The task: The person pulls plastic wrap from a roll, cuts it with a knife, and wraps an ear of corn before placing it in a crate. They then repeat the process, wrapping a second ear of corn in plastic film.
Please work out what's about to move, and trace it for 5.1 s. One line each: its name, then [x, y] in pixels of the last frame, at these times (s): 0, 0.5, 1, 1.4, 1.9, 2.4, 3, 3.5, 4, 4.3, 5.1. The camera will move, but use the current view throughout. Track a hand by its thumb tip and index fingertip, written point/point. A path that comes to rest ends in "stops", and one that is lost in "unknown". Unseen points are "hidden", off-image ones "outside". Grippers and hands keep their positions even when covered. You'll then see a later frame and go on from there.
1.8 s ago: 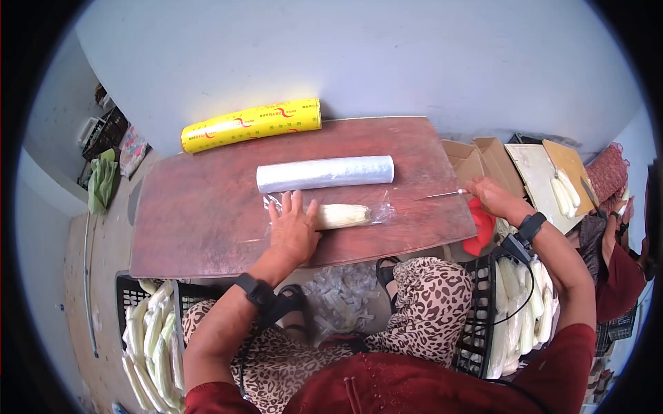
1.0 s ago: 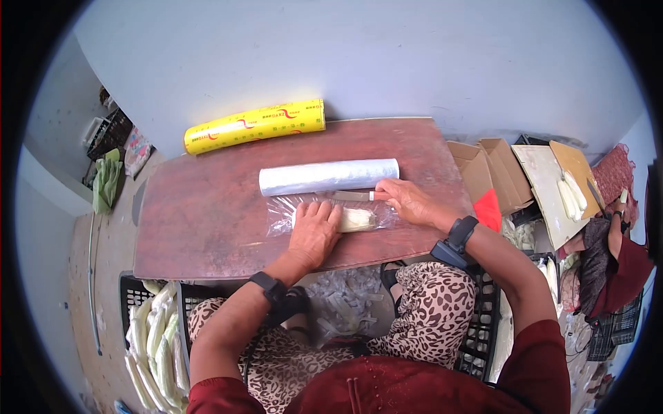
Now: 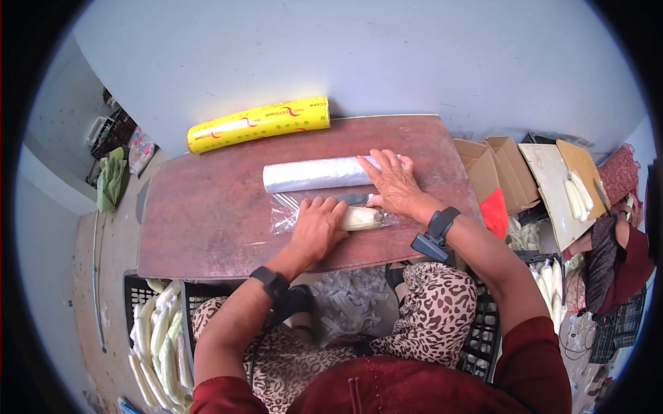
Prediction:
pale ear of corn: [339, 218] [336, 230] [336, 228] [330, 228] [326, 251] [326, 282] [317, 260] [308, 264] [292, 263] [300, 252] [331, 261]
left hand: [342, 235]/[344, 209] [342, 248]/[341, 218] [342, 246]/[338, 217] [339, 245]/[335, 215] [334, 265]/[334, 233] [339, 291]/[325, 277] [324, 256]/[323, 263] [300, 251]/[319, 262] [280, 268]/[302, 265] [287, 259]/[309, 256] [328, 264]/[343, 259]
right hand: [370, 203]/[362, 158] [367, 197]/[361, 156] [328, 185]/[325, 151] [318, 196]/[312, 163] [318, 197]/[311, 164] [317, 197]/[312, 164] [343, 192]/[337, 167] [363, 256]/[340, 231] [379, 199]/[376, 204] [418, 175]/[412, 174] [401, 196]/[394, 179]

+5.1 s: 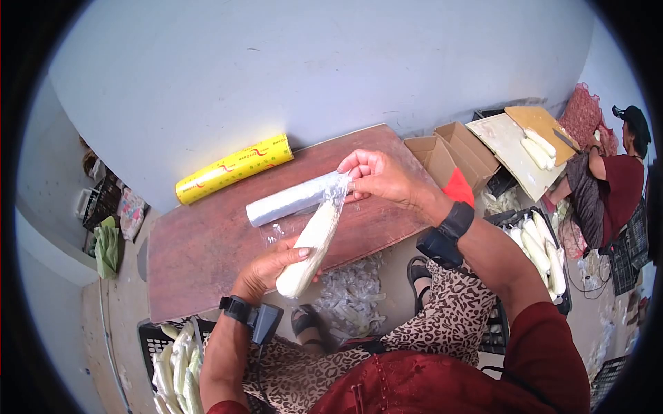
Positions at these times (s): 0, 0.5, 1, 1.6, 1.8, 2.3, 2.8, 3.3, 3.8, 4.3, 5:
pale ear of corn: [309, 248] [311, 257] [313, 258] [307, 247] [314, 248] [309, 246] [317, 237] [321, 243] stops
left hand: [306, 250]/[320, 250] [309, 263]/[321, 256] [313, 265]/[322, 258] [303, 246]/[323, 244] [309, 248]/[324, 246] [310, 247]/[321, 242] [328, 252]/[318, 228] [318, 236]/[329, 228] [335, 246]/[334, 229] [340, 242]/[339, 223] [325, 231]/[334, 219]
right hand: [347, 184]/[340, 174] [358, 180]/[349, 175] [359, 185]/[350, 172] [351, 209]/[335, 187] [338, 197]/[334, 194] [367, 144]/[363, 150] [336, 188]/[343, 201] [337, 188]/[336, 193] [340, 190]/[338, 194] [344, 191]/[341, 193] [344, 190]/[339, 188]

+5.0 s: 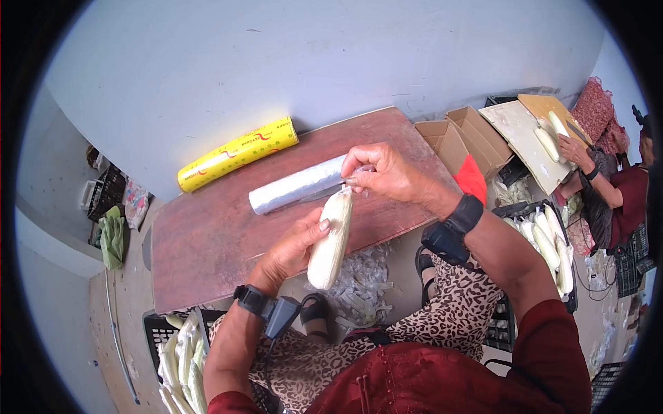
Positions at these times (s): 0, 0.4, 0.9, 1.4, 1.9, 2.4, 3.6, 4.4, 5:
pale ear of corn: [330, 239] [330, 241] [334, 249] [330, 257] [328, 261] [323, 261] [317, 262] [327, 260] [322, 244]
left hand: [330, 225]/[341, 209] [348, 238]/[344, 211] [340, 224]/[352, 218] [341, 218]/[352, 222] [337, 213]/[353, 230] [331, 219]/[346, 232] [329, 220]/[339, 236] [353, 241]/[345, 215] [313, 194]/[329, 206]
right hand: [352, 179]/[345, 177] [350, 183]/[344, 179] [349, 192]/[344, 190] [347, 198]/[344, 199] [342, 204]/[340, 205] [346, 173]/[343, 171] [328, 180]/[344, 197] [334, 204]/[334, 199] [326, 189]/[327, 175]

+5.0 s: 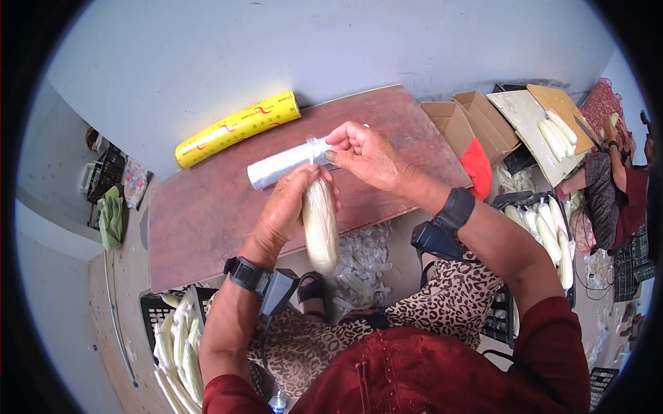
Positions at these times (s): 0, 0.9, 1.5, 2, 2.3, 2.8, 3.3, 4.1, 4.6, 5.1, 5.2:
pale ear of corn: [320, 219] [291, 188] [267, 180] [257, 174] [252, 172] [243, 170] [241, 170] stops
left hand: [313, 166]/[329, 179] [251, 147]/[268, 146] [216, 148]/[231, 145] [204, 154]/[219, 145] [200, 156]/[213, 146] [195, 156]/[207, 148] [191, 161]/[205, 153] [185, 158]/[199, 149] [177, 146]/[193, 136] [177, 139]/[200, 131] [176, 139]/[200, 131]
right hand: [326, 161]/[328, 147] [304, 226]/[310, 199] [312, 222]/[306, 201] [316, 184]/[309, 182] [313, 186]/[306, 185] [316, 180]/[309, 180] [305, 202]/[299, 151] [292, 169]/[295, 167] [292, 169]/[293, 168] [293, 187]/[280, 183] [293, 188]/[281, 185]

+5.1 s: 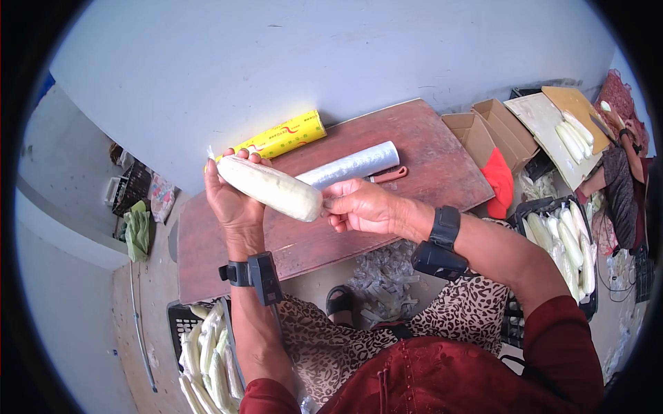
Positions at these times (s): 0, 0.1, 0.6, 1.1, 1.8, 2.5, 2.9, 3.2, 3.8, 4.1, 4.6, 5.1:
pale ear of corn: [270, 187] [271, 188] [279, 185] [283, 176] [284, 162] [280, 167] [281, 166] [280, 159] [285, 161] [278, 165] stops
left hand: [210, 162]/[232, 154] [210, 162]/[232, 155] [222, 157]/[245, 149] [246, 151]/[259, 147] [270, 151]/[279, 144] [270, 153]/[278, 148] [269, 154]/[279, 147] [264, 150]/[272, 144] [271, 154]/[289, 144] [272, 153]/[282, 146] [277, 155]/[285, 145] [271, 153]/[280, 145]
right hand: [323, 205]/[310, 202] [323, 206]/[311, 203] [328, 202]/[319, 203] [330, 189]/[320, 187] [345, 155]/[342, 152] [336, 182]/[334, 163] [337, 169]/[339, 162] [335, 160]/[336, 157] [335, 165]/[338, 162] [329, 166]/[333, 162] [331, 169]/[335, 169] [332, 167]/[333, 173]

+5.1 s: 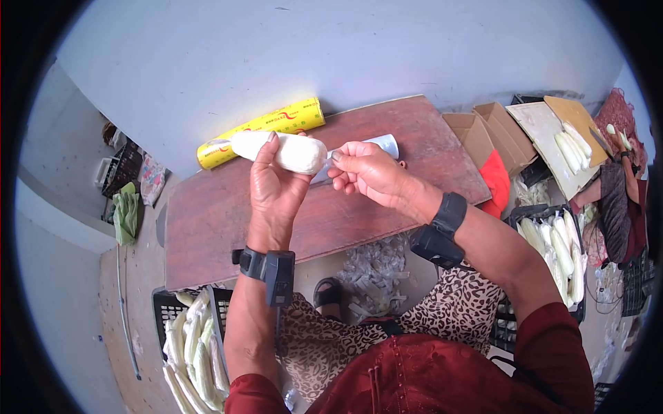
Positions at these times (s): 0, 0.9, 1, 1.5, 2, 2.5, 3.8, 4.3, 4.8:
left hand: [271, 136]/[280, 129] [272, 133]/[283, 127] [274, 132]/[285, 125] [272, 136]/[287, 130] [277, 133]/[290, 130] [278, 133]/[285, 119] [291, 141]/[296, 132] [300, 147]/[293, 135] [303, 150]/[299, 139]
right hand: [333, 155]/[333, 161] [332, 155]/[336, 154] [332, 151]/[335, 151] [332, 160]/[328, 155] [336, 152]/[338, 153] [340, 143]/[333, 149] [335, 168]/[330, 174] [338, 180]/[334, 188] [337, 186]/[336, 193]

